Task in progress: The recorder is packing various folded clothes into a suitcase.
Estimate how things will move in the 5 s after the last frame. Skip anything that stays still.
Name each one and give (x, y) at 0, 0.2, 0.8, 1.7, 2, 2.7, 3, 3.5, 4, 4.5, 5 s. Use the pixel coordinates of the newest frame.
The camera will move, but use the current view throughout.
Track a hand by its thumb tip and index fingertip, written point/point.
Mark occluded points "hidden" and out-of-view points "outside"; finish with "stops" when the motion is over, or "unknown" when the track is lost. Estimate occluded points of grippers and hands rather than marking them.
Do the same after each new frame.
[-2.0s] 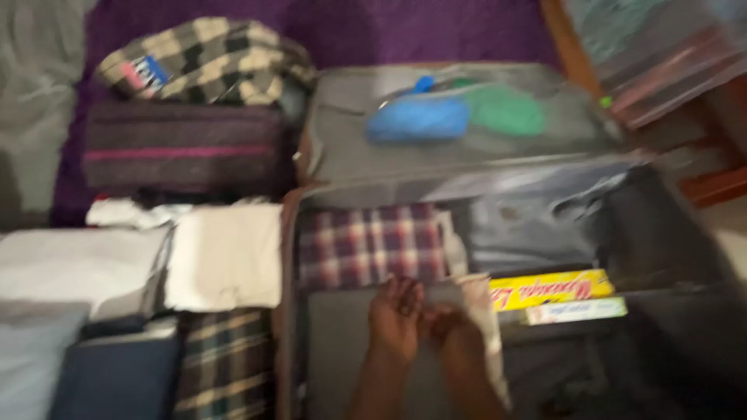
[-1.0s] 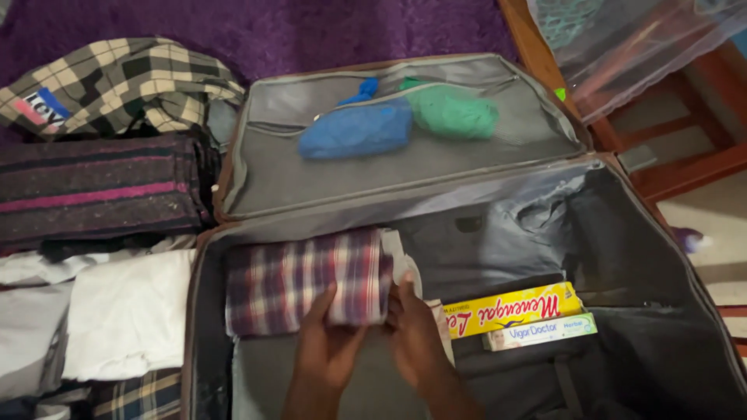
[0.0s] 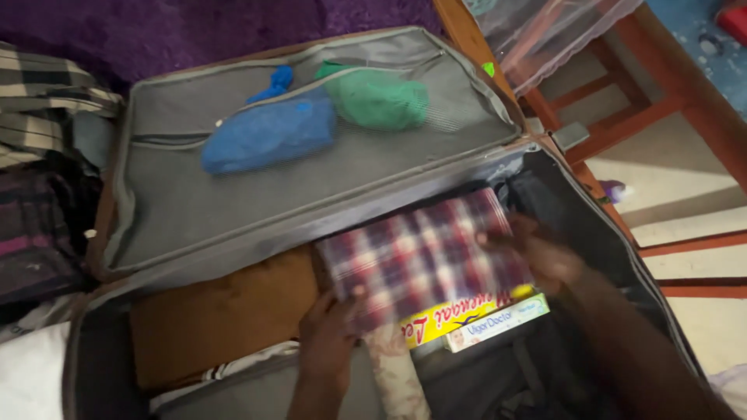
folded red and purple plaid cloth: (423, 257) (429, 255) (415, 245) (405, 225) (407, 242) (407, 242) (407, 242) (407, 242) (407, 242) hidden hidden
folded brown garment with striped cloth: (222, 321) (222, 321) (222, 321) (222, 321) (222, 321) (222, 321) (166, 314) (222, 303) (339, 272) (418, 243) (418, 240)
left hand: (349, 304)/(350, 290) (371, 288)/(369, 286) (355, 275)/(349, 252) (395, 258)/(365, 219) (353, 282)/(337, 268) (271, 333)/(283, 324) (273, 347)/(286, 335) (277, 350)/(292, 343) (211, 320)/(254, 285) (371, 272)/(359, 272) (369, 270)/(352, 263)
right hand: (478, 241)/(481, 226) (484, 238)/(487, 224) (476, 231)/(477, 222) (420, 232)/(447, 198) (394, 259)/(411, 235) (290, 298)/(302, 293) (271, 307)/(279, 292) (276, 291)/(284, 278) (413, 269)/(411, 265) (479, 235)/(490, 225) (475, 212)/(482, 203)

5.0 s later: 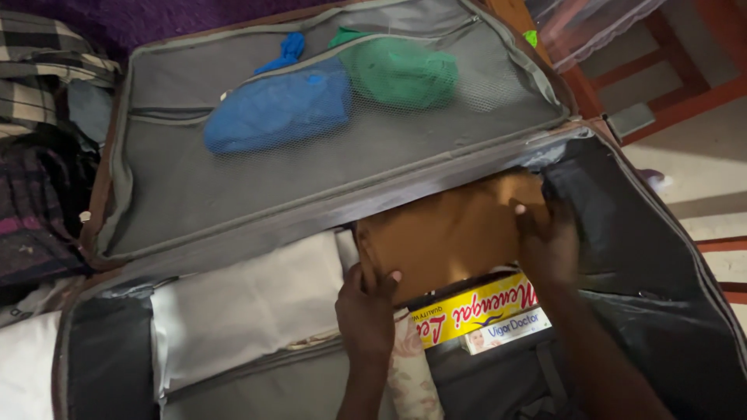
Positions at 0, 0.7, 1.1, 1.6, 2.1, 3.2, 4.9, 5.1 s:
folded brown garment with striped cloth: (449, 237) (443, 227) (441, 224) (449, 218) stops
left hand: (397, 273)/(376, 263) (427, 243)/(402, 204) (426, 240)/(401, 200) (336, 355)/(320, 318) outside outside unknown
right hand: (519, 208)/(526, 197) (437, 212)/(475, 175) (435, 211)/(473, 174) (521, 335)/(540, 311) outside outside unknown

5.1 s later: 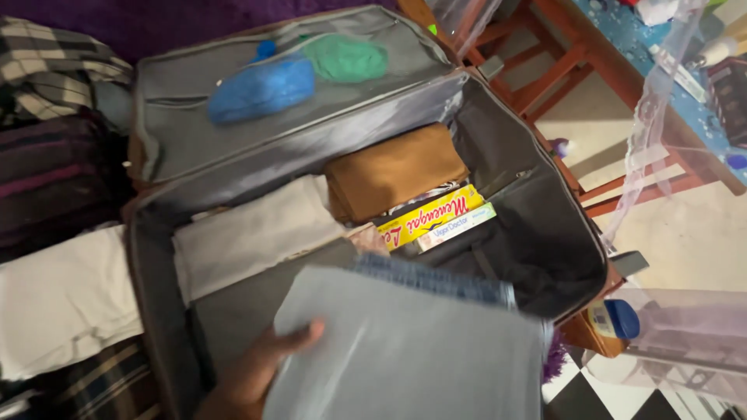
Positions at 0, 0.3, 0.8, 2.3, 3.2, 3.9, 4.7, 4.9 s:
folded light blue jeans: (409, 350) (454, 274) (462, 269) (392, 289) (332, 296) stops
small jar with blue lid: (614, 320) (614, 320) (614, 320) (614, 320) (614, 320) (536, 316) (482, 285) (479, 283)
left hand: (310, 333)/(330, 314) (370, 254)/(390, 250) (408, 259)/(407, 261) (315, 314)/(308, 297) (602, 335)/(602, 331) (582, 332)/(539, 268) (498, 306)/(474, 261) (497, 294)/(474, 263)
right hand: (486, 314)/(431, 322) (528, 221)/(503, 233) (486, 217)/(500, 240) (445, 247)/(444, 246) (606, 313)/(633, 300) (570, 322)/(565, 292) (560, 252)/(556, 251) (520, 275)/(515, 273)

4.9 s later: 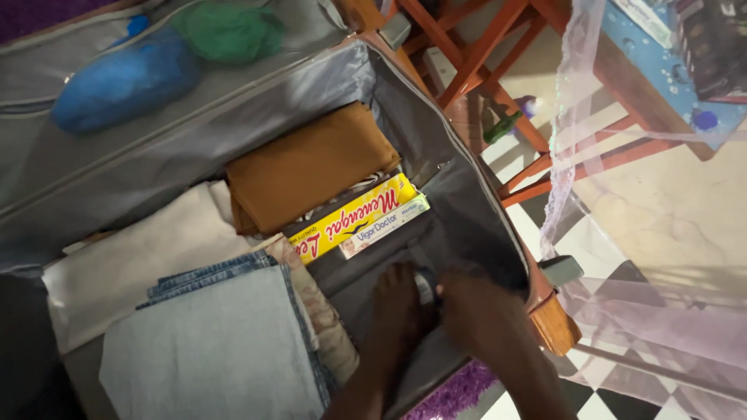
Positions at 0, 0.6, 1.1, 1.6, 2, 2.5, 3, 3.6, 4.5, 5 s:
folded light blue jeans: (212, 344) (212, 344) (222, 381) (235, 388) (361, 291) (392, 271) (380, 274) (380, 263) (387, 271) (377, 274)
left hand: (440, 303)/(413, 267) (254, 381)/(231, 378) (193, 401)/(151, 403) (171, 397)/(178, 409) (308, 327)/(298, 302) (347, 324)/(340, 313) (352, 322)/(361, 320) (398, 312)/(401, 293) (360, 366)/(371, 337) (336, 296)/(322, 297)
right hand: (452, 289)/(450, 284) (330, 360)/(348, 315) (278, 375)/(304, 336) (282, 348)/(306, 315) (412, 250)/(418, 235) (453, 245)/(461, 240) (388, 350)/(388, 284) (413, 337)/(385, 285) (404, 372)/(380, 316) (394, 260)/(394, 210)

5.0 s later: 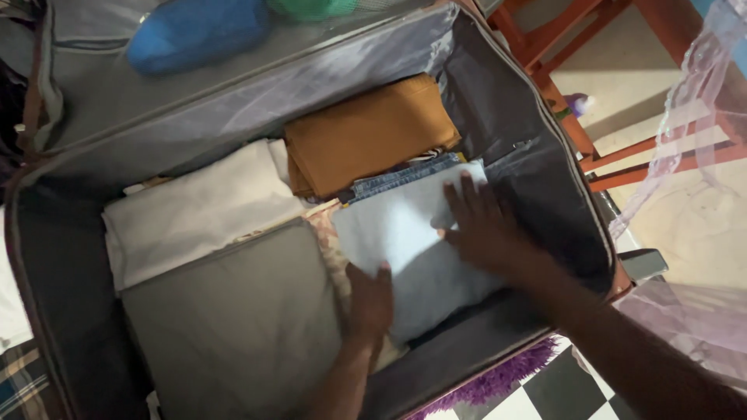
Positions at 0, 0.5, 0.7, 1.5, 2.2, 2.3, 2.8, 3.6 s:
folded light blue jeans: (420, 247) (434, 252) (440, 244) (450, 253) stops
left hand: (379, 262)/(360, 263) (423, 323)/(382, 276) (425, 328)/(389, 290) (377, 312)/(386, 312) outside outside outside outside
right hand: (442, 236)/(450, 186) (427, 269)/(431, 210) (417, 316)/(408, 258) (374, 315)/(385, 293) outside outside outside outside

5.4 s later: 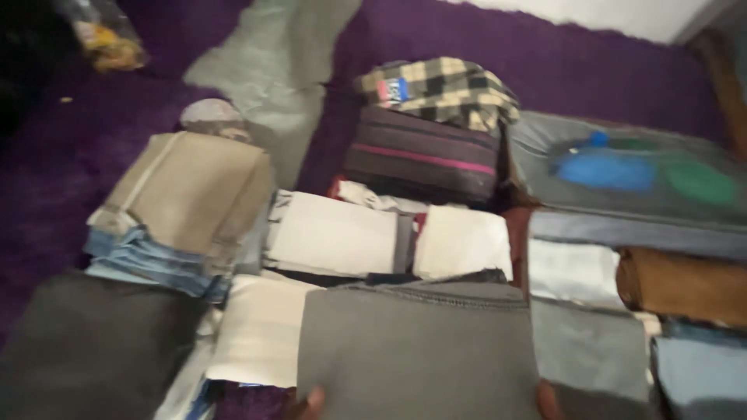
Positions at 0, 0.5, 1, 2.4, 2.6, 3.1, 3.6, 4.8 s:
folded gray jeans: hidden (461, 392) (631, 395) (730, 393) (733, 395) (727, 391) outside outside

